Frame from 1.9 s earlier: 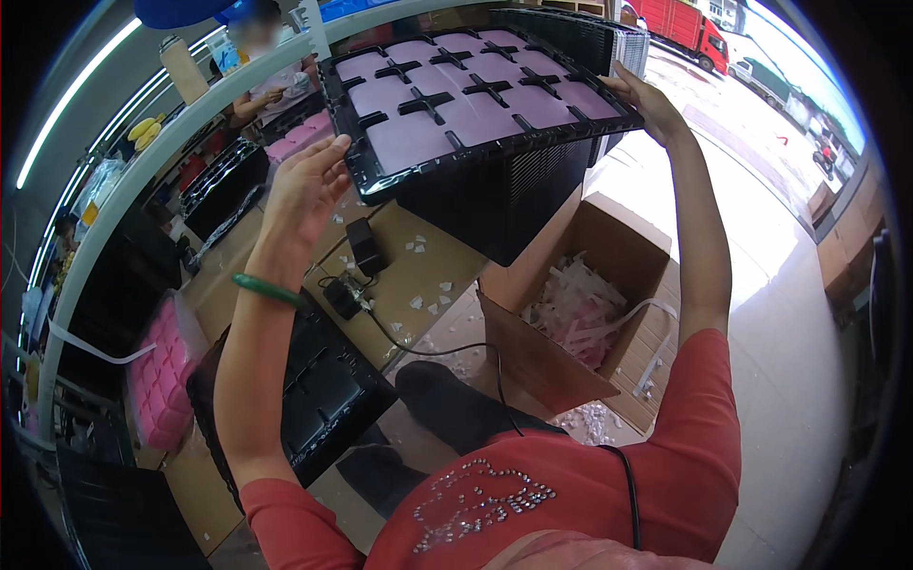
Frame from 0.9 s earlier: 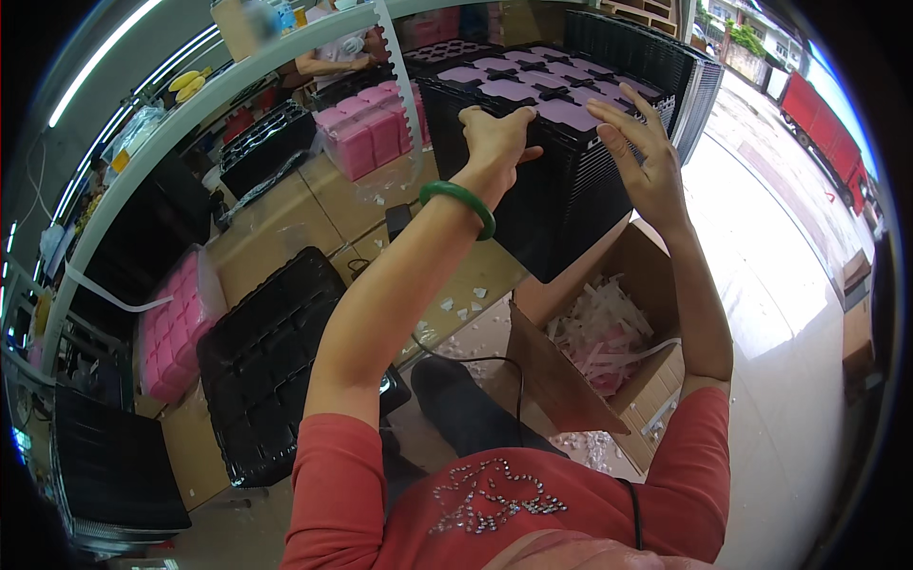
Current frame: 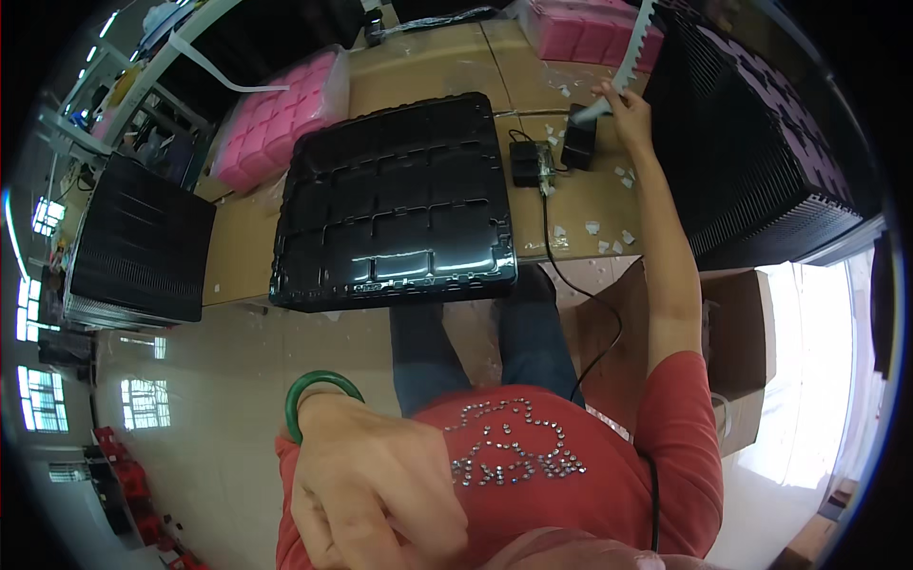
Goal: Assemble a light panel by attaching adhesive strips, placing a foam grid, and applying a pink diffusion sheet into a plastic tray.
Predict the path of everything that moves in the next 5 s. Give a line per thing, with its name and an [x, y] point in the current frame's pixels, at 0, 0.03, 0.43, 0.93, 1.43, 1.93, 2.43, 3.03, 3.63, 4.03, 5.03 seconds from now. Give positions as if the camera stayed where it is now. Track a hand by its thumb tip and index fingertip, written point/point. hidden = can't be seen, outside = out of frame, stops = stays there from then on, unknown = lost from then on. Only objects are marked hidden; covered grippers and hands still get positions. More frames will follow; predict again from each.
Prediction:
white notched adhesive strip: [632, 50] [633, 48] [574, 111] [631, 142] [637, 163] [549, 223] [539, 210] [494, 292] [404, 327] [408, 339] [458, 291]
small white adhesive tab: hidden hidden hidden hidden hidden hidden hidden [534, 244] [439, 256] [433, 260] hidden
left hand: outside outside outside outside outside [539, 304]/[545, 298] [523, 292]/[523, 285] [518, 375]/[537, 367] [507, 397]/[525, 393] [506, 394]/[522, 394] [505, 381]/[523, 378]
right hand: [593, 88]/[602, 78] [593, 85]/[592, 80] [545, 211]/[530, 215] [551, 305]/[538, 307] [538, 334]/[526, 333] [535, 337]/[529, 329] [531, 329]/[532, 318] [535, 250]/[537, 243] [442, 249]/[446, 241] [439, 255]/[442, 248] [609, 277]/[609, 277]

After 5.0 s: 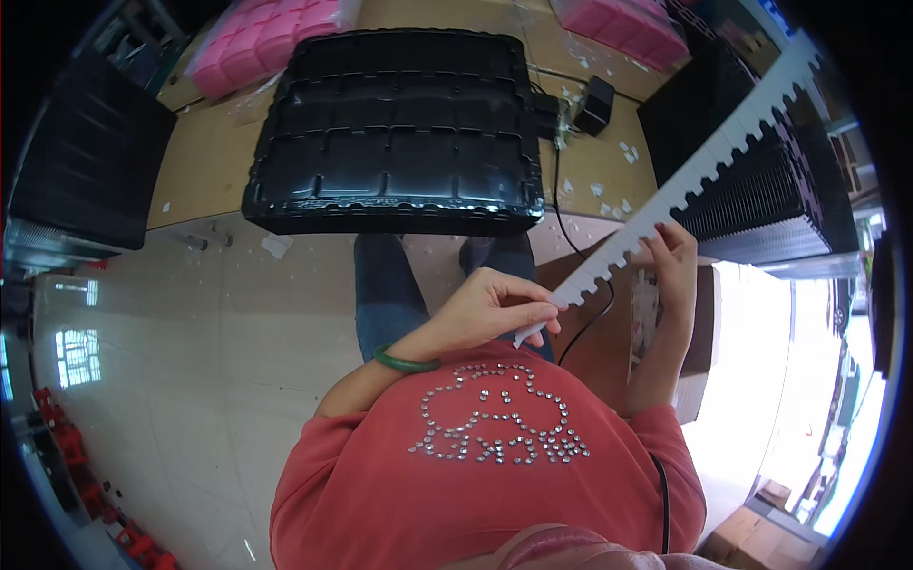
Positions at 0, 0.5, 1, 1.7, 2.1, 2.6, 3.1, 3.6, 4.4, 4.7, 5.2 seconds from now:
white notched adhesive strip: [699, 168] [656, 176] [663, 148] [698, 148] [687, 139] [695, 140] [693, 146] [694, 136] [691, 146] [640, 170] [631, 169]
small white adhesive tab: hidden hidden hidden [510, 61] [481, 52] [479, 54] [504, 57] [483, 55] [523, 63] [657, 227] hidden
left hand: [551, 312]/[562, 312] [560, 295]/[571, 289] [551, 272]/[560, 268] [528, 301]/[539, 300] [512, 294]/[526, 291] [519, 292]/[531, 290] [519, 295]/[530, 295] [519, 290]/[530, 291] [512, 299]/[525, 299] [521, 283]/[533, 283] [530, 279]/[541, 275]
right hand: [640, 229]/[635, 230] [587, 287]/[585, 279] [578, 266]/[579, 261] [515, 56]/[519, 56] [484, 42]/[490, 40] [478, 49]/[482, 47] [504, 54]/[508, 53] [482, 44]/[487, 41] [535, 68]/[541, 70] [660, 225]/[658, 229] [615, 256]/[614, 247]

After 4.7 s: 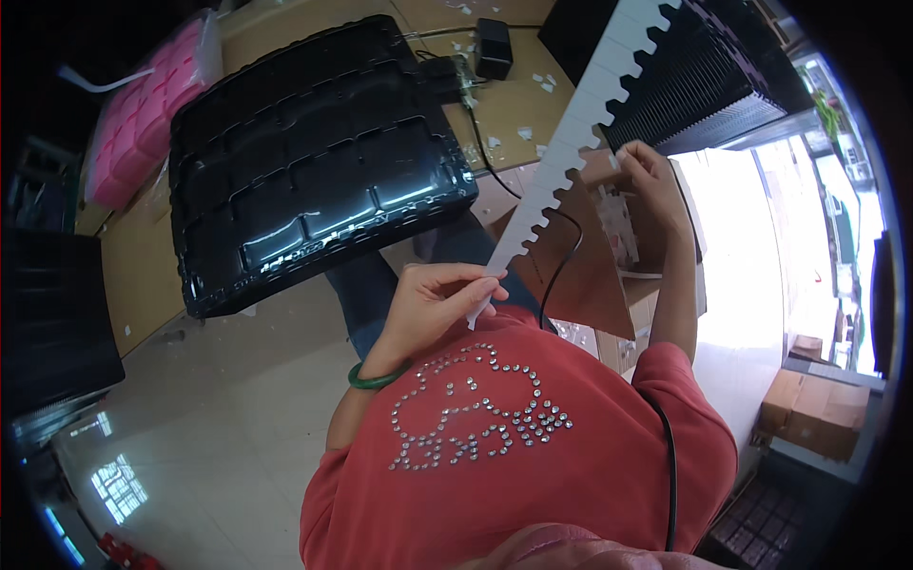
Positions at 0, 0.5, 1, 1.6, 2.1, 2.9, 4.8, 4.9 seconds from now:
white notched adhesive strip: [582, 117] [572, 118] [574, 90] [596, 95] [573, 110] [227, 14] [257, 12] [277, 33]
small white adhesive tab: hidden hidden [499, 244] [545, 242] [642, 218] hidden hidden hidden
left hand: [488, 286]/[500, 278] [496, 277]/[506, 266] [466, 262]/[473, 247] [465, 301]/[477, 297] [466, 313]/[481, 311] [255, 312]/[290, 332] [125, 210]/[127, 177] [125, 215]/[126, 181]
right hand: [618, 160]/[617, 163] [581, 216]/[577, 205] [516, 253]/[516, 248] [564, 241]/[560, 241] [652, 217]/[647, 217] [211, 226]/[216, 205] [181, 134]/[173, 128] [182, 142]/[175, 135]

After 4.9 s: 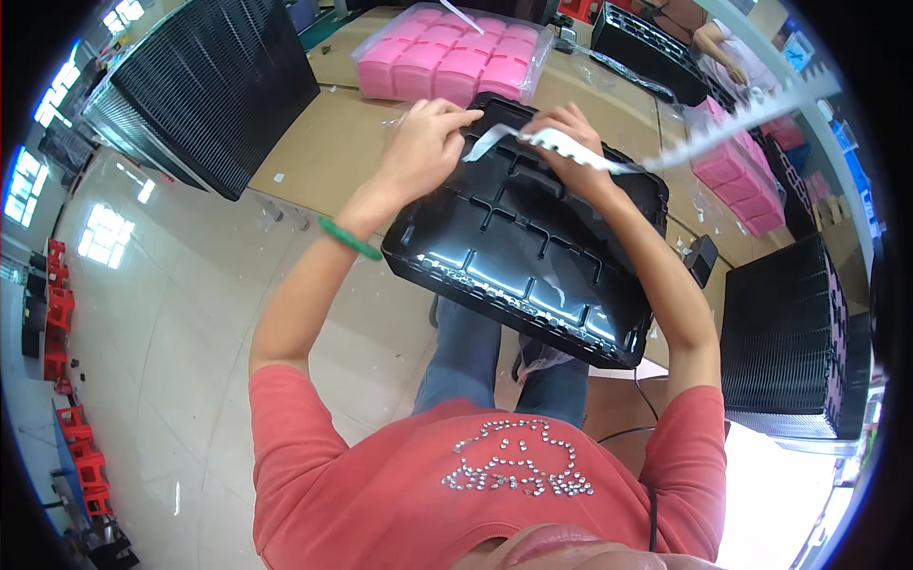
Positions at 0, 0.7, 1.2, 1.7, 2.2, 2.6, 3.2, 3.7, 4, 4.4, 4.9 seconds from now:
white notched adhesive strip: [642, 165] [714, 249] [701, 230] [707, 324] [713, 334] [715, 340] [744, 313] [847, 241] stops
pink slotted diffusion sheet: hidden hidden hidden hidden hidden hidden hidden hidden [471, 39] [484, 35] [491, 44]
small white adhesive tab: hidden hidden [588, 329] [430, 234] [428, 235] [414, 246] [708, 423] hidden hidden hidden hidden
left hand: [455, 135]/[476, 118] [572, 356]/[578, 346] [532, 338]/[534, 331] [526, 423]/[524, 420] [520, 432]/[519, 428] [519, 449]/[518, 444] [563, 430]/[569, 420] [636, 220]/[648, 204] [504, 76]/[506, 75] [506, 76]/[508, 72] [519, 21]/[514, 20]
right hand: [526, 145]/[526, 136] [604, 340]/[600, 314] [595, 337]/[595, 332] [441, 225]/[445, 217] [433, 228]/[440, 220] [425, 245]/[431, 238] [716, 429]/[715, 431] [724, 424]/[726, 419] [689, 388]/[691, 386] [681, 376]/[682, 374] [684, 374]/[687, 371]

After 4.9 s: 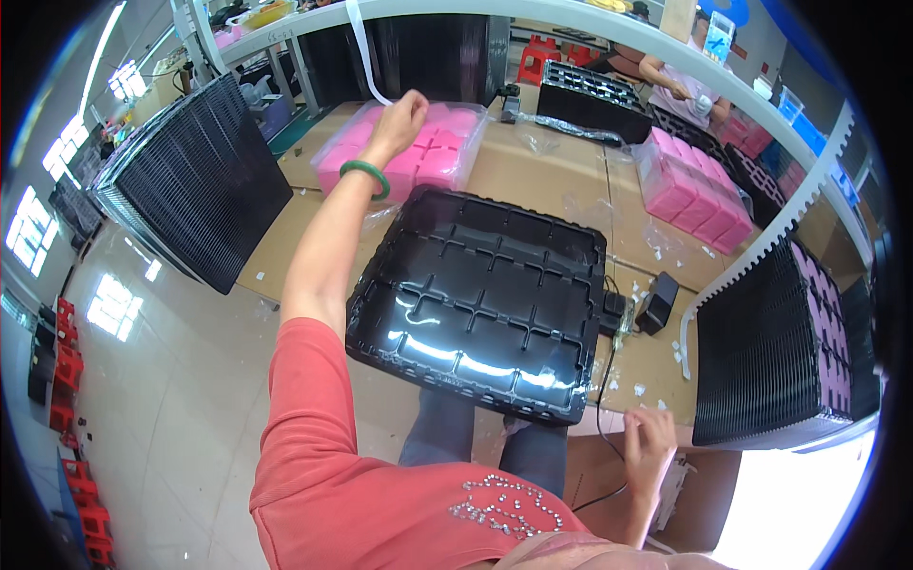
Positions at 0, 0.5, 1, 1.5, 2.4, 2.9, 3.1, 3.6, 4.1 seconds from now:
pink slotted diffusion sheet: [407, 138] [505, 161] [543, 139] [551, 287] [573, 285] [496, 343] [492, 341] [537, 183] [528, 251]
left hand: [424, 110]/[422, 109] [556, 137]/[555, 106] [474, 86]/[483, 64] [423, 274]/[432, 265] [390, 248]/[397, 233] [377, 351]/[390, 346] [390, 298]/[404, 289] [416, 92]/[430, 78] [408, 284]/[419, 275]
right hand: [631, 418]/[633, 415] [567, 146]/[578, 107] [624, 91]/[626, 82] [677, 321]/[671, 301] [706, 335]/[709, 312] [598, 433]/[582, 424] [600, 403]/[584, 392] [706, 221]/[690, 196] [617, 352]/[607, 340]

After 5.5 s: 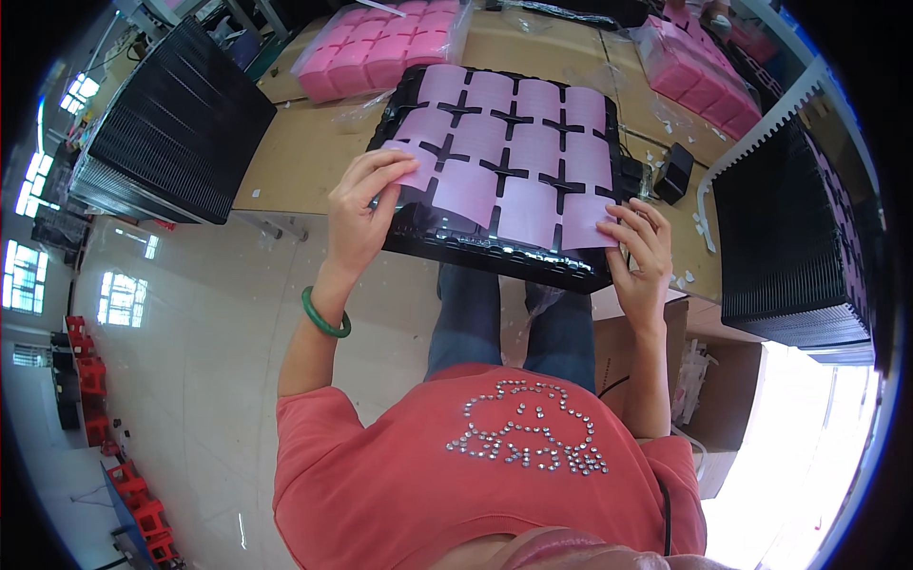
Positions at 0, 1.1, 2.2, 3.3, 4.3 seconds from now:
left hand: [396, 181]/[414, 165] [406, 192]/[413, 180] [468, 95]/[487, 95] [431, 105]/[429, 93] [428, 81]/[426, 78]
right hand: [614, 244]/[605, 227] [605, 256]/[607, 242] [555, 110]/[534, 106] [614, 148]/[591, 134] [634, 272]/[616, 251]

